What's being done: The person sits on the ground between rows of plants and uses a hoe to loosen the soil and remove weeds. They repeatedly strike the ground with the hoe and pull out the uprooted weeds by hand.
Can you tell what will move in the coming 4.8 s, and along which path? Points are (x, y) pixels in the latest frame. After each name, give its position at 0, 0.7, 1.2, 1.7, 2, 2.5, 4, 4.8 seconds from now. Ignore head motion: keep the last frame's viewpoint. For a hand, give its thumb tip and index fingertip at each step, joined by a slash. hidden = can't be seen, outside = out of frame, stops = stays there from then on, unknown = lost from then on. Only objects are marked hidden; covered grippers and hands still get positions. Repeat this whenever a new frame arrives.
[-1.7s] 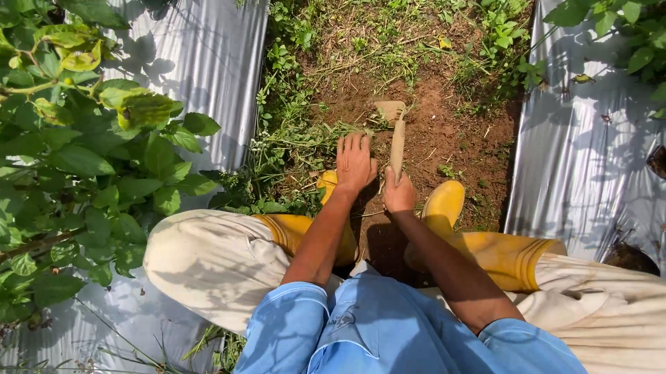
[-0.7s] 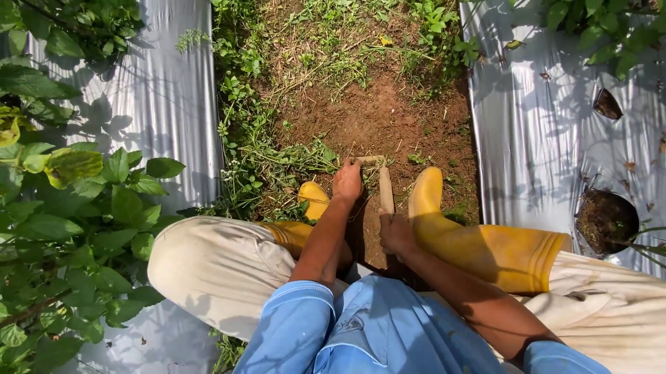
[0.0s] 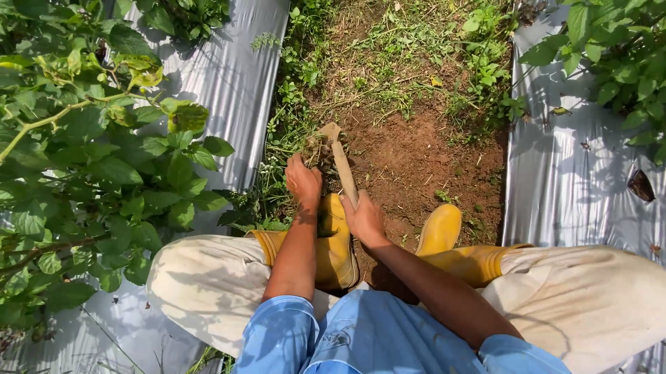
small hand hoe with wooden handle: (340, 156) (363, 121) (449, 121) (457, 92) (453, 81) (452, 61) (514, 109) (536, 108)
left hand: (310, 170)/(302, 158) (338, 145)/(332, 132) (413, 137)/(414, 134) (443, 92)/(441, 91) (443, 80)/(438, 83) (428, 58)/(426, 67) (493, 91)/(487, 90) (491, 111)/(485, 109)
right hand: (341, 197)/(352, 206) (360, 169)/(368, 175) (430, 156)/(429, 166) (433, 137)/(433, 142) (431, 118)/(427, 128) (425, 94)/(424, 107) (478, 138)/(485, 150) (493, 136)/(504, 144)

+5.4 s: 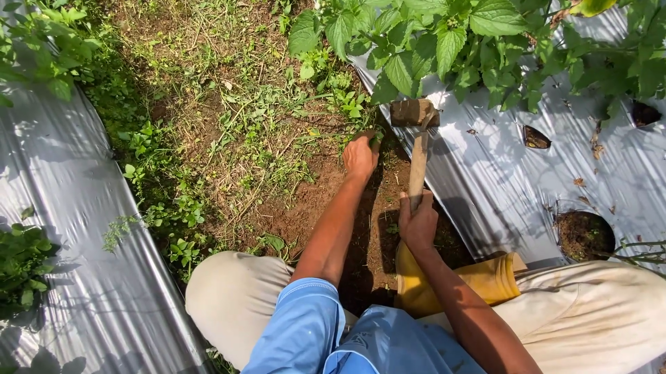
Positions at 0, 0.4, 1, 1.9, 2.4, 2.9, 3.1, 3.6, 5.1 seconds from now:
small hand hoe with wooden handle: (420, 146) (402, 148) (399, 147) (385, 157) (409, 145) (398, 141) (386, 142) (388, 138) (375, 150)
bunch of uprooted weeds: hidden hidden hidden hidden hidden hidden hidden (351, 138) (336, 144)
left hand: (374, 150)/(368, 146) (367, 148)/(362, 151) (366, 150)/(359, 157) (347, 154)/(346, 155) (367, 145)/(363, 145) (360, 148)/(352, 152) (360, 149)/(355, 154) (358, 155)/(350, 159) (358, 160)/(346, 165)
right hand: (403, 195)/(414, 195) (393, 197)/(410, 191) (391, 193)/(407, 188) (378, 205)/(395, 198) (394, 194)/(409, 188) (390, 187)/(403, 182) (386, 186)/(401, 183) (387, 185)/(401, 178) (372, 195)/(386, 192)

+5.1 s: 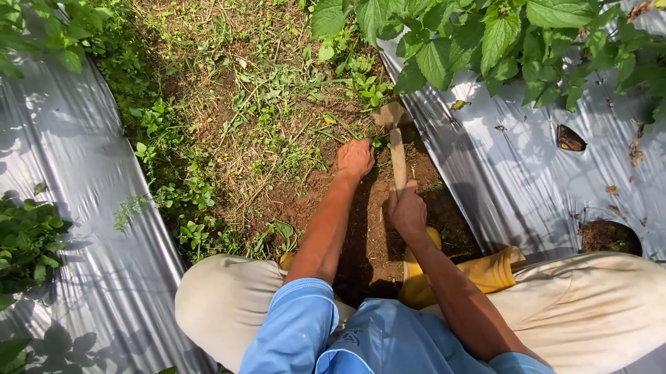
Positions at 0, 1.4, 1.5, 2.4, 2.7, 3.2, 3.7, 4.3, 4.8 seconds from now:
small hand hoe with wooden handle: (396, 143) (410, 166) (417, 166) (418, 150) (396, 171) (398, 158) (397, 168) (399, 167) (392, 151)
bunch of uprooted weeds: (354, 133) (358, 159) (357, 159) (357, 150) (354, 148) (354, 149) (351, 142) stops
left hand: (376, 151)/(363, 156) (354, 173)/(347, 174) (355, 173)/(347, 174) (346, 166)/(350, 157) (345, 170)/(348, 157) (351, 174)/(350, 168) (363, 162)/(364, 151) (353, 159)/(353, 156) (356, 160)/(350, 164)
right hand: (389, 191)/(404, 189) (397, 215)/(409, 214) (403, 215)/(415, 214) (396, 198)/(408, 197) (383, 217)/(394, 218) (385, 203)/(399, 203) (385, 213)/(400, 211) (387, 210)/(398, 212) (381, 194)/(389, 199)

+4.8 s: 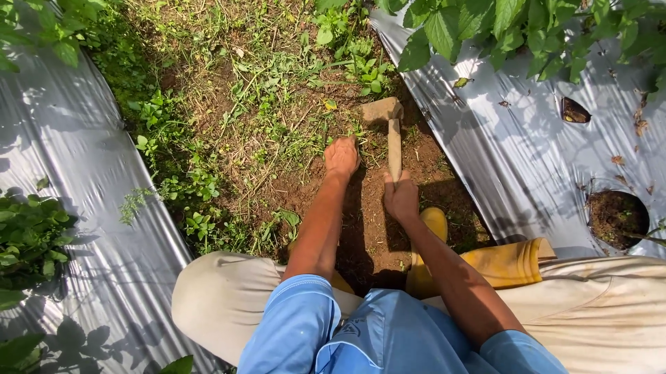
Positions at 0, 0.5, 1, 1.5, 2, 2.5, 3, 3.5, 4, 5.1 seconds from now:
small hand hoe with wooden handle: (393, 134) (400, 125) (380, 185) (416, 152) (418, 150) (391, 172) (397, 178) (361, 192) (388, 164) (366, 186)
bunch of uprooted weeds: (348, 131) (349, 136) (326, 143) (344, 143) (352, 140) (334, 136) (334, 140) (325, 143) (311, 150) (316, 159)
left hand: (356, 145)/(350, 151) (355, 155)/(354, 152) (347, 156)/(341, 155) (359, 159)/(357, 159) (366, 156)/(364, 157) (349, 148)/(350, 149) (342, 152)/(342, 153) (340, 161)/(337, 163) (322, 165)/(320, 167) (334, 200)/(320, 177)
right hand: (383, 177)/(391, 182) (388, 170)/(394, 177) (367, 222)/(367, 232) (396, 196)/(403, 201) (401, 196)/(411, 200) (376, 214)/(381, 219) (377, 215)/(383, 223) (353, 229)/(354, 238) (372, 205)/(374, 212) (357, 225)/(359, 233)

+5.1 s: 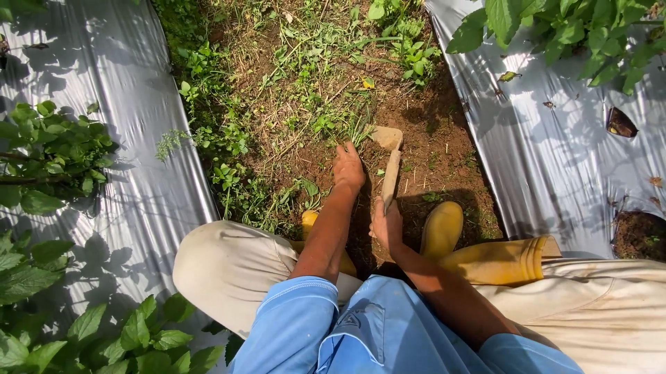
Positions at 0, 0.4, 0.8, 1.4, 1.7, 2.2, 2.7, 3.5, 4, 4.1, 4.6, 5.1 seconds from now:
small hand hoe with wooden handle: (393, 162) (360, 153) (418, 117) (400, 111) (407, 102) (394, 114) (397, 119) (360, 150) (392, 114) (378, 119) (398, 108) (374, 115)
bunch of uprooted weeds: (348, 132) (327, 121) (328, 112) (338, 133) (337, 133) (337, 135) (335, 137) (339, 140) (336, 147) (335, 146) stops
left hand: (357, 175)/(348, 150) (330, 150)/(325, 132) (332, 143)/(325, 114) (343, 148)/(350, 145) (341, 147)/(351, 145) (339, 149)/(348, 146) (338, 150)/(346, 145) (340, 144)/(337, 126) (340, 153)/(335, 145) stops
right hand: (378, 198)/(378, 208) (354, 193)/(361, 203) (394, 154)/(392, 163) (383, 141)/(382, 151) (389, 129)/(387, 140) (380, 148)/(381, 158) (380, 150)/(376, 162) (353, 188)/(352, 200) (374, 147)/(371, 159) (370, 153)/(370, 165) (378, 142)/(374, 151) (369, 149)/(371, 160)

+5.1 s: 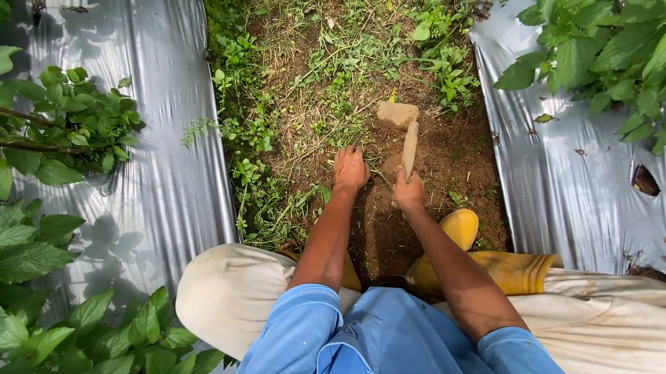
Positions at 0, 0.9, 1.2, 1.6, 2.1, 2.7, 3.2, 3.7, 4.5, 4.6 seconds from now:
small hand hoe with wooden handle: (411, 134) (391, 165) (411, 165) (406, 143) (400, 153) (421, 161) (416, 150) (381, 170) (396, 140) (396, 137)
bunch of uprooted weeds: (359, 155) (360, 167) (360, 170) (363, 168) (361, 167) (362, 181) (363, 178) (366, 174) (360, 175) (359, 175)
left hand: (365, 166)/(361, 158) (360, 163)/(354, 133) (360, 169)/(347, 137) (360, 179)/(361, 165) (363, 181)/(358, 162) (363, 178)/(367, 164) (365, 184)/(364, 173) (365, 181)/(363, 168) (359, 182)/(353, 168) (358, 182)/(353, 170)
right hand: (401, 168)/(400, 178) (386, 202)/(385, 212) (398, 203)/(398, 209) (397, 180)/(397, 190) (389, 189)/(388, 196) (399, 194)/(398, 201) (394, 187)/(395, 197) (369, 208)/(373, 217) (386, 174)/(384, 184) (389, 172)/(388, 180)

